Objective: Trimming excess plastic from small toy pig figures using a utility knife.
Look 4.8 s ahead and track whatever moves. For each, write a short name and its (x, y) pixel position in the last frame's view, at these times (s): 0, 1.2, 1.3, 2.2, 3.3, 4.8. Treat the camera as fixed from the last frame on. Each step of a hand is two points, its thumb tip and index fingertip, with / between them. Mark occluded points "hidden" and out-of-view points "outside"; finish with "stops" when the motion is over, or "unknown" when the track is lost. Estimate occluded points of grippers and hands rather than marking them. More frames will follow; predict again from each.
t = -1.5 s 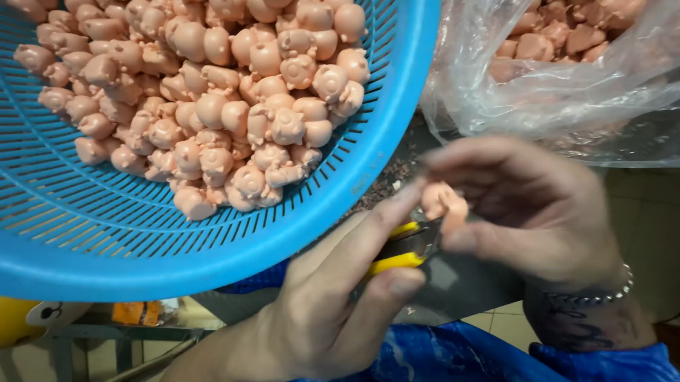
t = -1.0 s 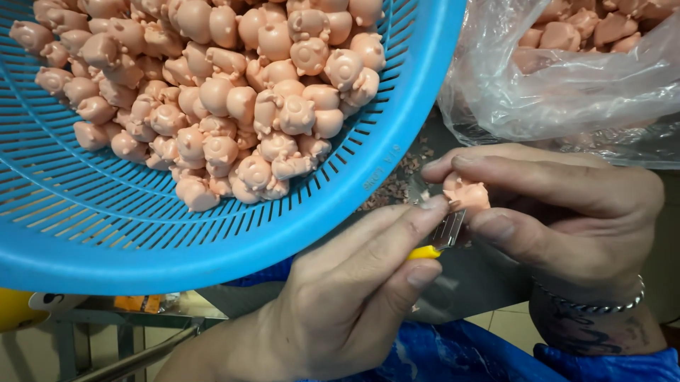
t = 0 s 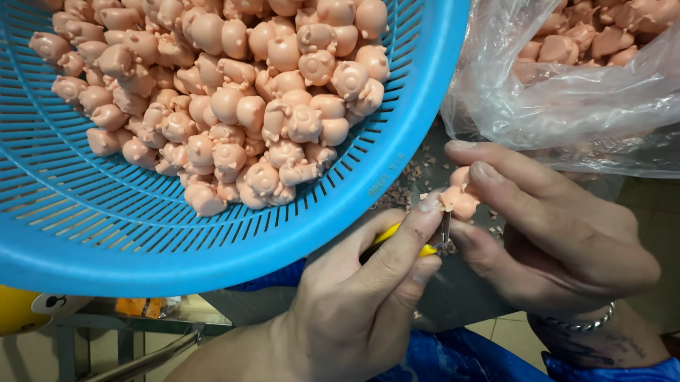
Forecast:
yellow-handled snips: (423, 239) (428, 263) stops
pink toy pig: (461, 194) (477, 217) (472, 215) (470, 225) (467, 230) hidden
clear plastic bag of toy pigs: (568, 80) (568, 80) (568, 80) (568, 80) (568, 80) (530, 99)
left hand: (428, 265)/(435, 213) (435, 286)/(440, 226) (434, 282)/(440, 217) (430, 283)/(436, 217) (436, 291)/(446, 217) (445, 288)/(436, 215)
right hand: (452, 232)/(474, 175) (494, 238)/(472, 181) (494, 229)/(469, 162) (500, 228)/(464, 180) (492, 235)/(450, 188) (558, 48)/(558, 43)

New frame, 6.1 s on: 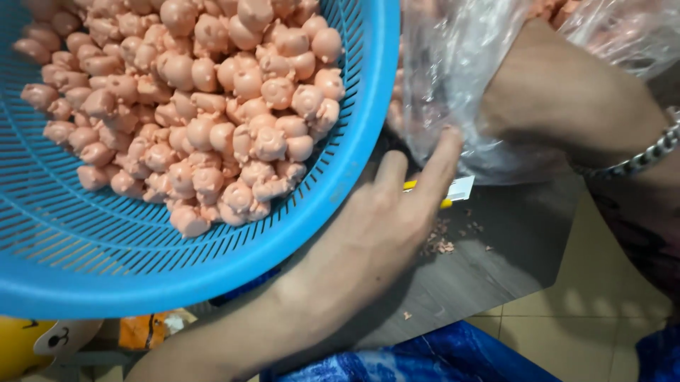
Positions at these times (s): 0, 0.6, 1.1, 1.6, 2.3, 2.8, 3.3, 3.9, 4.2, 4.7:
yellow-handled snips: (438, 193) (407, 184) (398, 191) (370, 194) hidden hidden (326, 221) stops
clear plastic bag of toy pigs: (478, 80) (497, 82) (476, 99) (514, 96) (514, 96) (514, 96) (496, 78) (497, 89) (503, 91) (538, 106)
handful of pink toy pigs: hidden hidden (462, 91) (417, 227) (406, 205) (406, 205) hidden hidden hidden hidden
heap of pink toy pigs: hidden hidden hidden hidden hidden hidden hidden (489, 92) (479, 77) (482, 72)
left hand: (408, 185)/(446, 119) (360, 201)/(371, 183) (360, 202)/(372, 185) (361, 192)/(369, 153) (377, 210)/(384, 145) (392, 208)/(399, 156) (500, 165)/(532, 112) (461, 161)/(458, 161) (440, 154)/(446, 122) (462, 118)/(465, 35)
right hand: (443, 105)/(434, 59) (463, 121)/(481, 105) (468, 111)/(447, 75) (398, 244)/(395, 216) (523, 50)/(509, 32) (422, 163)/(421, 139) (524, 31)/(503, 34) (532, 129)/(470, 21) (523, 110)/(492, 27) (515, 111)/(450, 27)

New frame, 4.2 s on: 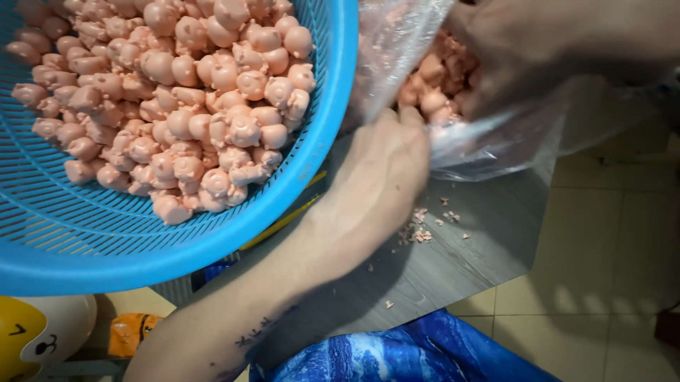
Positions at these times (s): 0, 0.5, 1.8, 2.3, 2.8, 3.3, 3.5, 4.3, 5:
yellow-handled snips: (285, 214) (285, 214) (285, 214) (291, 221) (296, 226) (284, 225) (275, 254) (278, 307) (276, 329)
clear plastic bag of toy pigs: (457, 95) (483, 107) (488, 97) stops
heap of pink toy pigs: (441, 85) (440, 79) (370, 192) (371, 197) (357, 205) (358, 206) (358, 206) (358, 206) (387, 181)
left hand: (402, 153)/(407, 124) (417, 119)/(413, 44) (330, 220)/(333, 193) (313, 223)/(319, 195) (278, 254)/(267, 211) (276, 267)/(270, 218) (263, 290)/(254, 250) (310, 303)/(302, 262) (315, 320)/(305, 274)
right hand: (481, 114)/(449, 39) (468, 114)/(409, 39) (341, 205)/(321, 175) (405, 280)/(428, 211) (355, 276)/(367, 200) (405, 198)/(400, 181) (389, 220)/(376, 207) (321, 255)/(322, 236) (333, 202)/(339, 193)

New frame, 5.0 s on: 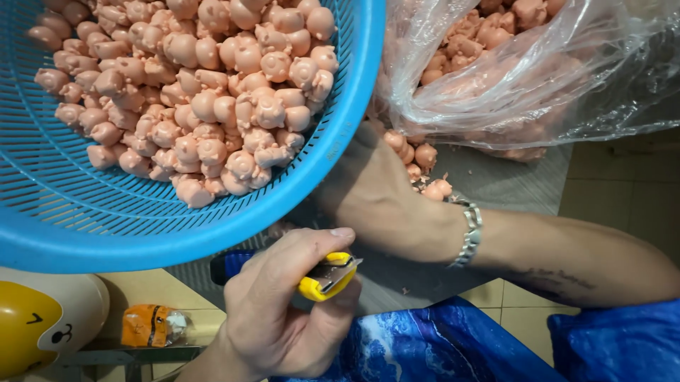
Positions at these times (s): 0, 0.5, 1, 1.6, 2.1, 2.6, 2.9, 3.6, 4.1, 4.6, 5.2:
yellow-handled snips: (328, 276) (308, 260) (349, 241) (379, 202) (398, 197) (394, 201) (394, 198) (383, 187) (386, 191) stops
pink toy pig: hidden hidden (400, 166) (421, 147) (436, 172) (438, 179) (436, 181) (425, 157) (426, 165) (425, 169) (424, 173)
heap of pink toy pigs: (409, 157) (393, 153) (371, 148) stops
left hand: (352, 281)/(342, 235) (312, 285)/(324, 222) (368, 266)/(360, 212) (401, 225)/(385, 162) (411, 225)/(400, 171) (410, 229)/(399, 179) (408, 225)/(398, 178) (402, 215)/(400, 169) (404, 220)/(402, 178) (403, 219)/(401, 178) (396, 225)/(400, 184)
right hand: (354, 178)/(361, 169) (324, 154)/(323, 125) (408, 181)/(385, 147) (443, 168)/(447, 136) (439, 210)/(436, 153) (436, 213)/(432, 163) (429, 216)/(442, 164) (448, 179)/(425, 125) (440, 197)/(423, 134) (441, 197)/(425, 137) (432, 204)/(428, 141)

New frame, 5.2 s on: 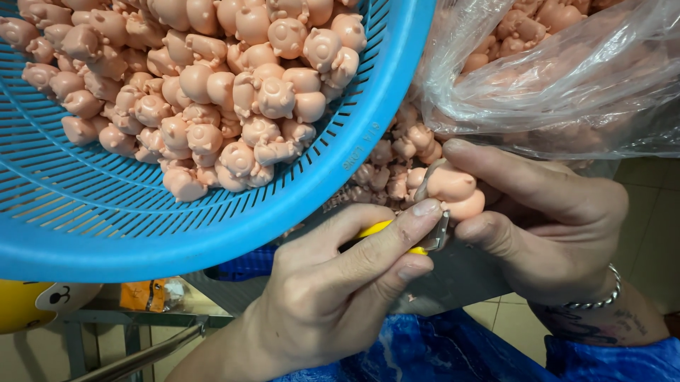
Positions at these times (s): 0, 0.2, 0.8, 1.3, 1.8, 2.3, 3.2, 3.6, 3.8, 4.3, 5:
yellow-handled snips: (414, 237) (417, 235) (399, 230) (398, 245) (348, 242) (350, 244) (388, 267) (406, 261) (402, 259) (402, 260) (397, 255)
pink toy pig: (455, 192) (455, 191) (454, 184) (454, 174) (294, 102) (233, 66) stops
left hand: (420, 261)/(432, 219) (425, 260)/(432, 215) (412, 248)/(417, 204) (402, 265)/(406, 217) (339, 270)/(349, 210) (337, 263)/(361, 212) (396, 290)/(393, 213) (403, 286)/(408, 226) (400, 284)/(407, 227) (397, 278)/(404, 223) (401, 279)/(408, 235)
right hand: (461, 231)/(464, 155) (457, 232)/(467, 161) (457, 222)/(458, 143) (472, 202)/(448, 131) (391, 123)/(387, 44) (410, 216)/(407, 169) (438, 257)/(439, 184) (437, 260)/(443, 191) (433, 259)/(440, 194) (447, 239)/(458, 165) (453, 245)/(439, 167)

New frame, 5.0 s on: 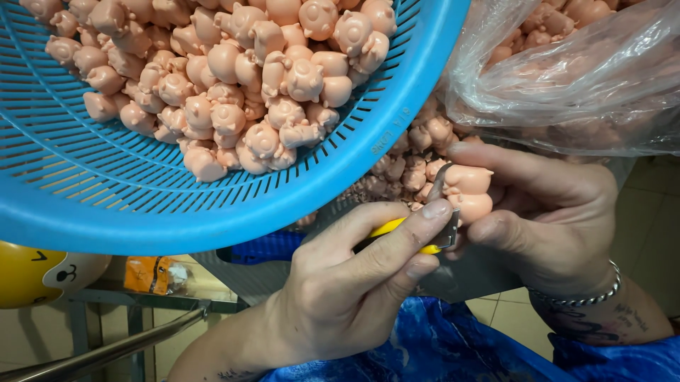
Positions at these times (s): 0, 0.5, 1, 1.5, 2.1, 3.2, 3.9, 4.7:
yellow-handled snips: (427, 237) (427, 237) (428, 237) (430, 233) (407, 233) (384, 243) (406, 245) (410, 240)
pink toy pig: (467, 192) (465, 193) (468, 195) (469, 188) (465, 174) hidden hidden hidden
pink toy pig: hidden hidden hidden hidden hidden hidden (452, 193) (458, 209)
left hand: (430, 261)/(441, 216) (425, 261)/(441, 218) (430, 260)/(443, 214) (428, 255)/(438, 207) (407, 253)/(418, 200) (375, 273)/(380, 207) (406, 269)/(407, 204) (410, 263)/(418, 207)
right hand: (478, 232)/(465, 153) (470, 230)/(473, 153) (459, 227)/(474, 156) (461, 202)/(476, 162) (467, 203)/(457, 129) (447, 166)/(441, 101) (454, 229)/(449, 161) (463, 226)/(459, 183)

